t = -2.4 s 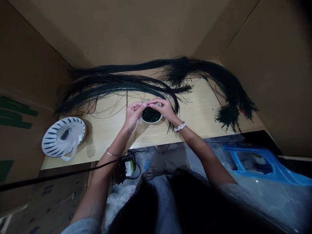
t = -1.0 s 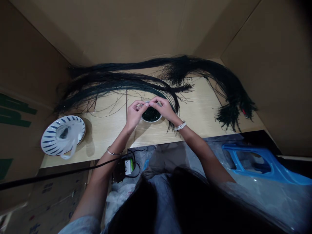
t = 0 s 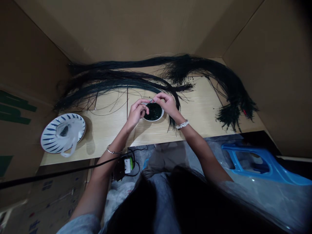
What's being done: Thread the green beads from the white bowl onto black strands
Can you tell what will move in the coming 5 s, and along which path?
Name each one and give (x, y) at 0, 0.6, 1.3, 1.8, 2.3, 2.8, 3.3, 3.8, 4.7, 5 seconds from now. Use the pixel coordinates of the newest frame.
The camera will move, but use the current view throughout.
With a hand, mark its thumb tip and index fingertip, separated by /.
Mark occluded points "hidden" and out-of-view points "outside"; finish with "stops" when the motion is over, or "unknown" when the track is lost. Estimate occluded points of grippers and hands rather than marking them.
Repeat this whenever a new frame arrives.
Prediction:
left hand: (146, 106)/(149, 103) (145, 109)/(150, 103) (144, 98)/(153, 102) (149, 103)/(151, 109) (151, 105)/(149, 110) (152, 103)/(150, 109) (153, 103)/(151, 109) (151, 102)/(149, 108) stops

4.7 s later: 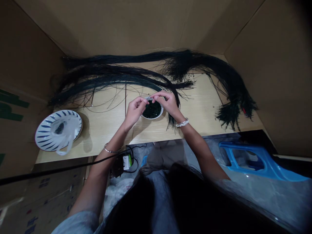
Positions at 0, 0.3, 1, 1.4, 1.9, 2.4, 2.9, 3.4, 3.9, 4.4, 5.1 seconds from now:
small green bead: hidden hidden hidden hidden (151, 107) (151, 98) stops
right hand: (153, 96)/(151, 99) (153, 95)/(151, 96) (151, 98)/(151, 101) (153, 107)/(151, 108) (151, 108)/(151, 108) (152, 98)/(151, 98) stops

